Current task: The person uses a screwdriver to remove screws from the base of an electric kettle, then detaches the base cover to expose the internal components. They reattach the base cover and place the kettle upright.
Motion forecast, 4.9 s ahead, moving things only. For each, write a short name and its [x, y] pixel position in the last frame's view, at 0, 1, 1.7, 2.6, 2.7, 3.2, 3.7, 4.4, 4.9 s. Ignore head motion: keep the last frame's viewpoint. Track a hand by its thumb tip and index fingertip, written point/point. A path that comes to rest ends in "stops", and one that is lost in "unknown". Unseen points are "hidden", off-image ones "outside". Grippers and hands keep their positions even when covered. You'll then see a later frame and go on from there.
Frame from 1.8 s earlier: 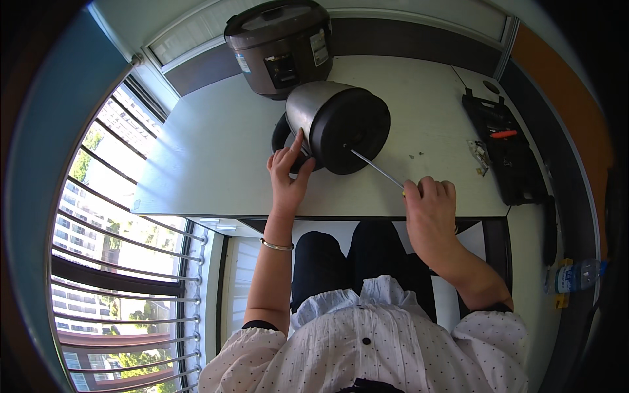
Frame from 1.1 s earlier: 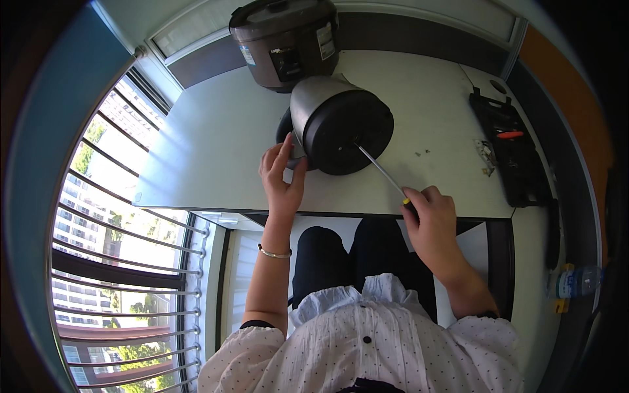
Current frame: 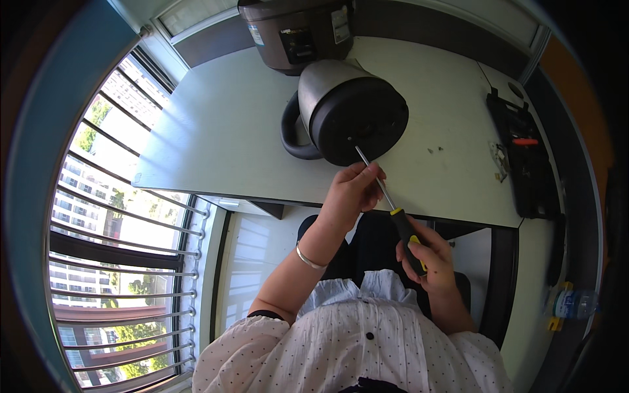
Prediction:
black and yellow screwdriver: [397, 213] [395, 212] [389, 211] [397, 203] [399, 203] [395, 205] [392, 207] [383, 212] [387, 210]
left hand: [371, 162]/[381, 178] [369, 159]/[378, 174] [358, 158]/[366, 169] [326, 153]/[300, 131] [319, 152]/[295, 141] [377, 165]/[374, 180] [370, 163]/[374, 176] [365, 160]/[371, 176] [362, 158]/[374, 172]
right hand: [414, 246]/[403, 216] [401, 249]/[411, 219] [397, 259]/[405, 222] [423, 247]/[416, 217] [425, 245]/[417, 217] [419, 252]/[410, 223] [399, 261]/[416, 218] [395, 260]/[392, 231] [396, 258]/[403, 223]

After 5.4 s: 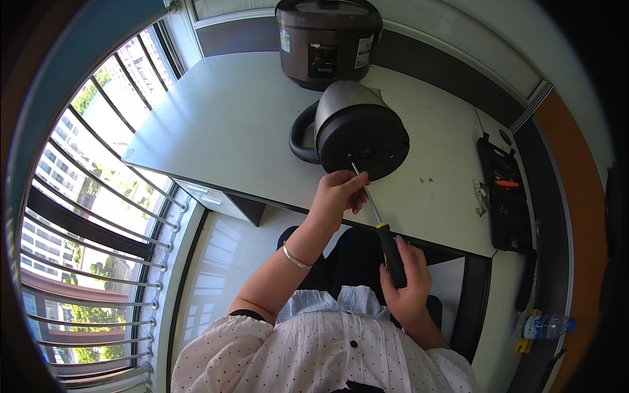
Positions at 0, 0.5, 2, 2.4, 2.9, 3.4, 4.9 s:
round black kettle base cover: [365, 144] [365, 144] [365, 153] [363, 153] [365, 154] [365, 156] [350, 155]
black and yellow screwdriver: [382, 226] [379, 229] [390, 238] [459, 222] [455, 194] [458, 178] [460, 189]
left hand: [364, 173]/[365, 185] [361, 173]/[368, 185] [345, 161]/[358, 165] [336, 164]/[348, 168] [344, 169]/[354, 170] [345, 173]/[358, 172] [408, 191]/[408, 177]
right hand: [387, 267]/[399, 238] [378, 273]/[392, 239] [397, 280]/[407, 247] [450, 255]/[468, 234] [454, 223]/[462, 201] [447, 202]/[458, 184] [390, 165]/[396, 149]

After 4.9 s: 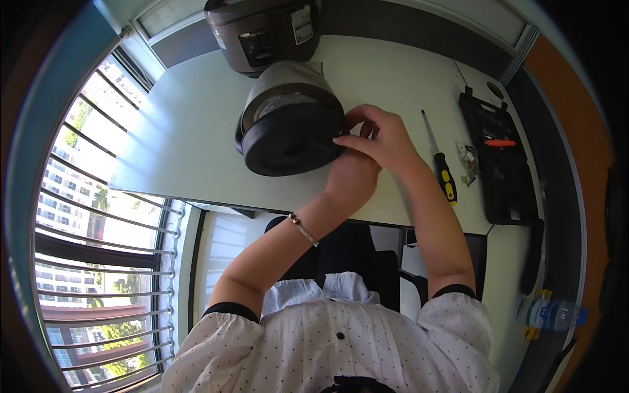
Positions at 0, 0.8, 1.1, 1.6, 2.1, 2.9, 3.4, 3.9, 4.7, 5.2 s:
round black kettle base cover: [295, 141] [285, 172] [278, 188] [292, 198] [302, 194] [308, 190] [322, 204] [328, 207] [325, 206] [323, 205]
left hand: [377, 167]/[375, 151] [260, 181]/[222, 157] [250, 192]/[235, 169] [264, 207]/[252, 190] [271, 212]/[262, 196] [266, 211]/[263, 192] [281, 229]/[279, 227] [284, 232]/[282, 232] [283, 229]/[278, 224] [282, 226]/[275, 220]
right hand: [341, 143]/[347, 123] [330, 184]/[332, 156] [321, 205]/[316, 183] [339, 212]/[331, 196] [345, 208]/[348, 189] [355, 200]/[361, 175] [380, 210]/[371, 204] [382, 214]/[378, 210] [373, 222]/[376, 218] [375, 221]/[375, 213]

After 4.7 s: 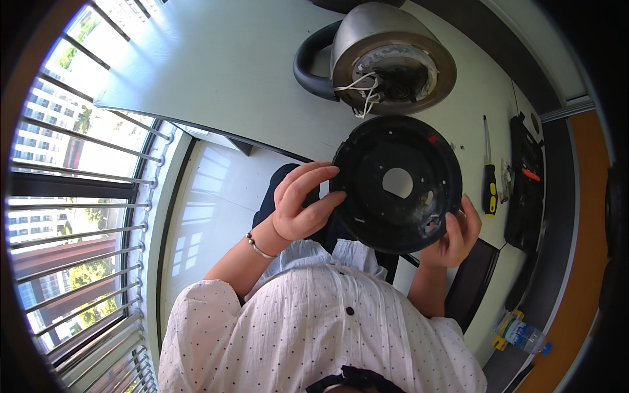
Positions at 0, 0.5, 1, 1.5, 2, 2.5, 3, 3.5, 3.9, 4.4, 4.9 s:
stainless steel electric kettle: [388, 57] [388, 57] [388, 57] [388, 57] [386, 56] [371, 65] [363, 71] [354, 72] [355, 70] [364, 76] [368, 79]
round black kettle base cover: [396, 183] [394, 182] [401, 168] [421, 158] [514, 133] [510, 137] [479, 135] [499, 115] [463, 85] [446, 85] [454, 91]
left hand: [334, 193]/[339, 189] [334, 189]/[340, 185] [335, 175]/[348, 158] [354, 172]/[362, 128] [336, 102]/[325, 70] [314, 118]/[309, 85] [286, 73]/[269, 60] [287, 58]/[280, 52] [284, 57]/[279, 53] [283, 60]/[274, 55] [283, 60]/[271, 60]
right hand: [433, 214]/[445, 214] [434, 212]/[445, 208] [441, 193]/[460, 175] [451, 185]/[469, 162] [511, 179]/[499, 158] [500, 180]/[481, 167] [476, 177]/[462, 165] [502, 149]/[487, 146] [473, 102]/[466, 108] [459, 99]/[452, 114] [462, 86]/[457, 110]

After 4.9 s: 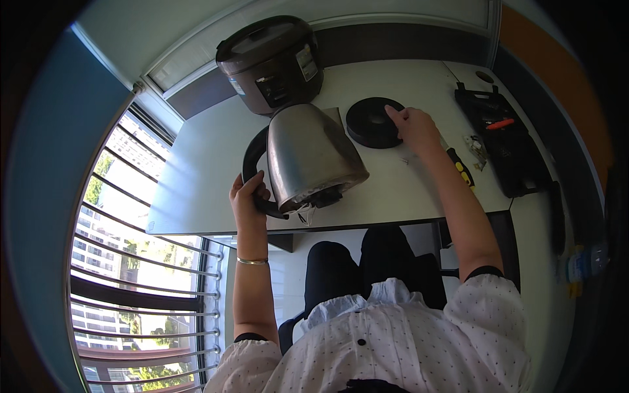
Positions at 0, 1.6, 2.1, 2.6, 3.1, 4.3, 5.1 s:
stainless steel electric kettle: [311, 159] [310, 165] [302, 167] [308, 167] [311, 171] [265, 143] [261, 137]
black kettle lid: hidden [306, 148] [290, 148] [293, 144] [278, 135] [242, 161] [239, 168]
left hand: [261, 174]/[254, 177] [268, 146]/[254, 129] [291, 156]/[261, 130] [289, 148]/[271, 130] [265, 137]/[260, 127] [224, 168]/[228, 142] [223, 169]/[224, 143]
right hand: [382, 113]/[399, 130] [329, 200]/[334, 132] [337, 184]/[338, 166] [339, 183]/[342, 168] [338, 184]/[342, 169] [361, 210]/[346, 205] [364, 205]/[352, 200]

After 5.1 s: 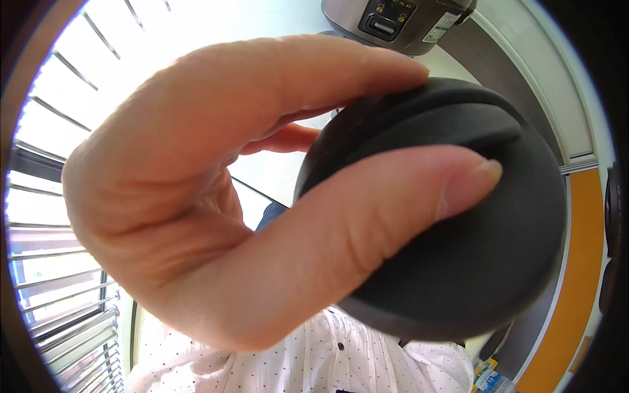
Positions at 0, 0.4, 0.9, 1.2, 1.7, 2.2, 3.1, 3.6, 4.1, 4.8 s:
stainless steel electric kettle: [354, 62] [357, 56] [406, 189] [408, 174] [411, 167] [402, 163] [404, 164] [397, 168] [411, 144] [433, 142]
black kettle lid: [432, 208] [447, 164] [431, 154] [413, 142] [390, 118] [382, 118] [430, 148] [456, 158] [479, 130] hidden
left hand: [401, 176]/[378, 41] [415, 145]/[427, 84] [418, 148]/[425, 106] [397, 135]/[406, 95] [360, 133]/[375, 72] [349, 170]/[312, 81] [400, 201]/[368, 115] [392, 205]/[382, 134] [339, 95]/[337, 77] [345, 115]/[343, 108]
right hand: [411, 255]/[419, 260] [407, 229]/[426, 227] [397, 219]/[426, 218] [397, 222]/[436, 217] [416, 206]/[466, 166] [377, 222]/[444, 160] [396, 211]/[472, 176] [430, 208]/[482, 182] [483, 190]/[485, 163] [504, 150]/[494, 140]

